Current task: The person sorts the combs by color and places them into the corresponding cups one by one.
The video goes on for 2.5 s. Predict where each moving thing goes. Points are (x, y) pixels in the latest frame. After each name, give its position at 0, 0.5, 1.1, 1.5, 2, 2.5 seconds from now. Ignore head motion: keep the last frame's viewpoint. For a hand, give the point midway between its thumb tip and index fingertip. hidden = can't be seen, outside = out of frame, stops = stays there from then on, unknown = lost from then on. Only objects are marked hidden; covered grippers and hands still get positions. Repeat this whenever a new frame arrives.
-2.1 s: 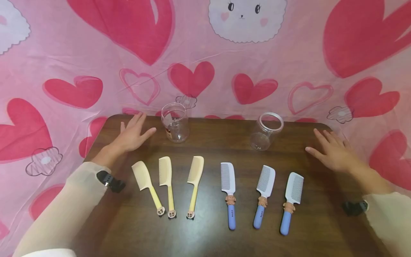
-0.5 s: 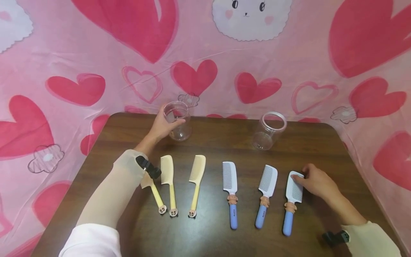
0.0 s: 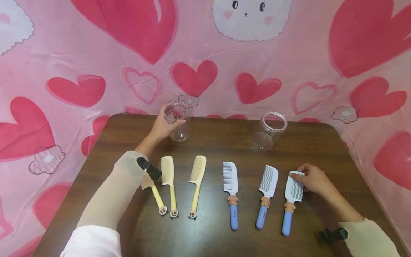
blue comb with fine teeth: (292, 201) (292, 201) (295, 197) (299, 183) (291, 154) (280, 133)
right hand: (297, 177) (298, 173) (309, 169) (319, 156) (321, 132) (312, 108)

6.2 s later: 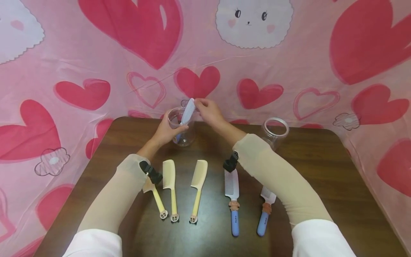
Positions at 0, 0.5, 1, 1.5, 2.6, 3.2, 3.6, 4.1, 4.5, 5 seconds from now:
blue comb with bear handle: (268, 202) (268, 202) (268, 202) (268, 202) (268, 202) (277, 200) (276, 193) (274, 183) (266, 163) (258, 133)
right hand: (194, 99) (205, 107) (229, 137) (259, 162) (271, 182) (283, 173) (284, 164) (287, 154) (287, 135) (285, 107)

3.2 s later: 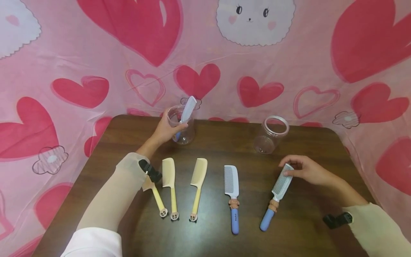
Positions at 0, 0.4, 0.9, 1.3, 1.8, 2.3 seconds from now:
blue comb with bear handle: (277, 198) (276, 191) (274, 182) (267, 161) (258, 131) (243, 102)
right hand: (283, 172) (284, 162) (288, 152) (288, 133) (286, 105) (274, 76)

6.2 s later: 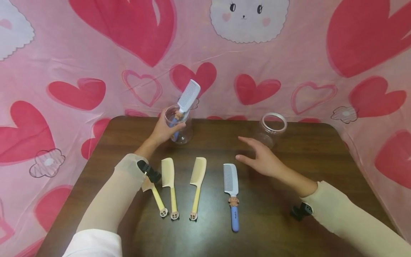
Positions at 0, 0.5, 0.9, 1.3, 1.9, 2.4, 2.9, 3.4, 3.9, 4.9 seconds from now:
blue comb with wide teeth: (233, 196) (233, 196) (232, 196) (232, 196) (233, 195) (234, 194) (234, 180) (232, 154) (227, 124) (200, 91)
right hand: (239, 148) (234, 164) (230, 171) (229, 173) (231, 166) (235, 161) (240, 148) (247, 123) (249, 95) (221, 62)

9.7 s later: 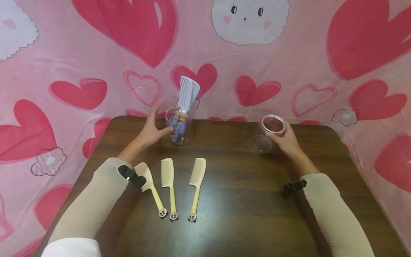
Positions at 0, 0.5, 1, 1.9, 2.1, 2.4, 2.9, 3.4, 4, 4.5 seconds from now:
yellow comb: (153, 188) (153, 188) (153, 189) (150, 185) (146, 180) (143, 171) (146, 143) (175, 117) (218, 94) (242, 94)
left hand: (163, 116) (135, 143) (137, 166) (139, 164) (134, 156) (130, 147) (126, 120) (149, 95) (195, 73) (223, 74)

